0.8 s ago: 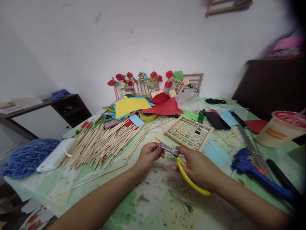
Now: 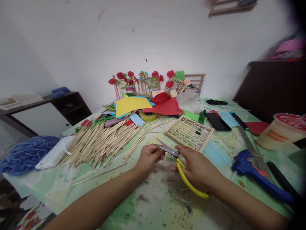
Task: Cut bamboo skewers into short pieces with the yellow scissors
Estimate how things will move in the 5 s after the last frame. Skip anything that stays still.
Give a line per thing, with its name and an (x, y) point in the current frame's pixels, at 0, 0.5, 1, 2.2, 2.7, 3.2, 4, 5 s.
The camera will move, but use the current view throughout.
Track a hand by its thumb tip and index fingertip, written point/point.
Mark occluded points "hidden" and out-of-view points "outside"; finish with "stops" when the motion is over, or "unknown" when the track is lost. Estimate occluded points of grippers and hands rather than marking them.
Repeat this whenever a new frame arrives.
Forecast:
yellow and red handled scissors: (180, 160) (186, 154) (190, 146) (194, 142) (194, 141) (195, 140) (196, 142) (199, 145)
bamboo skewer: hidden hidden hidden hidden hidden hidden (133, 135) (157, 150)
left hand: (165, 149)/(164, 156) (164, 145)/(166, 141) (165, 148)/(163, 141) (163, 151)/(166, 145) (157, 150)/(156, 146) (144, 138)/(146, 138) (134, 136)/(136, 137) (164, 153)/(165, 154)
right hand: (174, 165)/(175, 152) (178, 155)/(181, 152) (183, 148)/(188, 148) (198, 145)/(196, 137) (197, 145)/(196, 138) (197, 144)/(196, 138) (198, 145)/(199, 143) (176, 156)/(176, 159)

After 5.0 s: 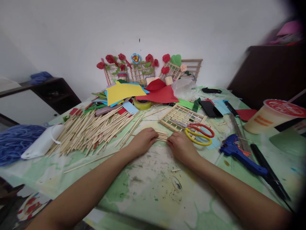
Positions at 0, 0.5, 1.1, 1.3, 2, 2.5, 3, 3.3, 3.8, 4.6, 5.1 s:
bamboo skewer: (150, 136) (149, 137) (143, 129) (147, 133) (158, 148) (146, 132) (154, 129) (154, 129) (153, 132) (154, 129) (155, 121)
short bamboo piece: hidden hidden hidden (158, 137) (159, 142) (155, 146) (159, 142) (158, 143) (158, 144) (159, 143) (155, 135)
left hand: (157, 139)/(158, 140) (158, 140)/(159, 142) (149, 125)/(150, 127) (148, 122)/(149, 126) (160, 133)/(161, 136) (146, 121)/(148, 123) (158, 132)/(158, 127) (159, 133)/(160, 135) (158, 132)/(158, 135) (160, 134)/(161, 137) (159, 136)/(161, 138)
right hand: (169, 141)/(169, 145) (169, 142)/(168, 144) (169, 137)/(170, 129) (164, 143)/(164, 135) (160, 150)/(164, 157) (158, 157)/(160, 164) (160, 153)/(165, 159) (160, 154)/(165, 160) (161, 155)/(163, 161) (162, 153)/(163, 159) (196, 134)/(198, 131)

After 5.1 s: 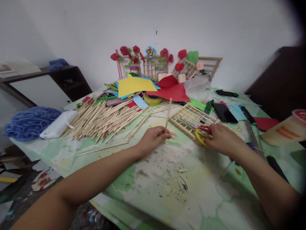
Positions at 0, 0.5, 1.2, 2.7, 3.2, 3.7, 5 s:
yellow and red handled scissors: (200, 131) (197, 133) (193, 137) (189, 146) (186, 145) stops
bamboo skewer: (168, 118) (160, 115) (165, 120) (171, 124) (171, 125) (172, 122) (174, 124)
short bamboo piece: (165, 132) (163, 132) (165, 136) (165, 139) (165, 140) (172, 155) (172, 155)
left hand: (170, 133)/(171, 136) (168, 128)/(167, 131) (171, 132)/(171, 131) (172, 138)/(172, 143) (171, 134)/(169, 134) (168, 130)/(166, 138) (169, 131)/(169, 139)

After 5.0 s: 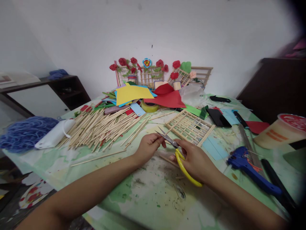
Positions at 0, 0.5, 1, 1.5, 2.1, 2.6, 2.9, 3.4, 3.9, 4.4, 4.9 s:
yellow and red handled scissors: (179, 151) (180, 151) (183, 147) (180, 150) (180, 151) (184, 146) (193, 139) (197, 139) stops
bamboo skewer: (170, 130) (170, 130) (166, 122) (168, 130) (168, 132) (163, 122) (169, 129) (176, 134) (173, 146) (171, 144) (171, 140)
left hand: (164, 138)/(165, 146) (165, 138)/(165, 145) (161, 132)/(161, 134) (166, 139)/(167, 138) (167, 139)/(167, 139) (162, 133)/(163, 136) (165, 137)/(167, 139) (164, 142)/(164, 146) (166, 149)/(166, 149) (167, 146)/(165, 150) (170, 140)/(172, 141)
right hand: (175, 155)/(171, 144) (174, 155)/(174, 145) (177, 154)/(178, 135) (174, 156)/(174, 137) (176, 156)/(173, 139) (180, 153)/(179, 133) (193, 142)/(195, 127) (188, 138)/(192, 124) (178, 148)/(181, 151) (179, 147)/(180, 150) (183, 148)/(180, 150)

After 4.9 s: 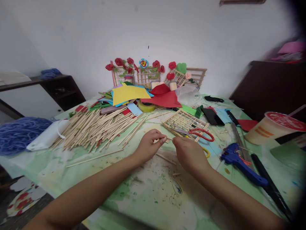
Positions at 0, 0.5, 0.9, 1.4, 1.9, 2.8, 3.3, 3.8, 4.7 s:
yellow and red handled scissors: (192, 135) (192, 135) (192, 135) (192, 135) (192, 135) (192, 135) (190, 137) (189, 137) (178, 146)
bamboo skewer: (168, 139) (167, 146) (168, 150) (170, 157) (164, 144) (159, 139) (158, 138) (155, 136) (158, 138)
left hand: (167, 139)/(169, 139) (171, 142)/(170, 143) (171, 143)/(171, 144) (170, 144)/(170, 141) (164, 134)/(163, 134) (165, 139)/(167, 139) (163, 137)/(163, 137) (158, 132)/(158, 131) (162, 139)/(165, 139)
right hand: (179, 146)/(177, 148) (173, 146)/(174, 154) (169, 148)/(171, 159) (168, 149)/(171, 159) (166, 150)/(166, 159) (181, 133)/(177, 143) (193, 143)/(192, 136) (193, 142)/(193, 134) (176, 153)/(175, 134)

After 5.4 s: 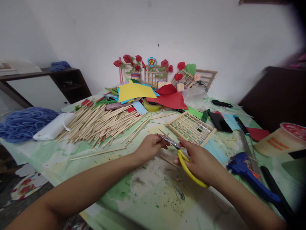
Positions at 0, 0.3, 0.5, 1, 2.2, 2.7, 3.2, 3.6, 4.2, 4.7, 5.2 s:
yellow and red handled scissors: (182, 152) (182, 153) (183, 152) (183, 151) (181, 153) (180, 152) (201, 136) (202, 134) stops
bamboo skewer: (163, 141) (163, 140) (163, 139) (163, 136) (163, 137) (167, 146) (162, 135) hidden hidden hidden hidden
short bamboo piece: (170, 162) (170, 162) (170, 162) (170, 162) (170, 162) (170, 162) (170, 162) (172, 163) (167, 139) hidden hidden
bunch of short bamboo pieces: (170, 142) (170, 142) (170, 142) (170, 142) (170, 142) (170, 142) (170, 142) (170, 142) (171, 136) (168, 138) (167, 125)
left hand: (168, 143)/(171, 147) (169, 143)/(170, 148) (170, 142)/(169, 145) (167, 136)/(166, 145) (165, 136)/(163, 146) (172, 144)/(166, 153) (164, 133)/(168, 134) (175, 169)/(172, 167) (170, 147)/(173, 133) (165, 141)/(165, 143) (171, 129)/(169, 131)
right hand: (180, 158)/(177, 140) (178, 158)/(177, 143) (179, 156)/(177, 144) (179, 156)/(179, 139) (176, 157)/(176, 140) (174, 156)/(173, 152) (199, 139)/(204, 128) (202, 140)/(206, 129) stops

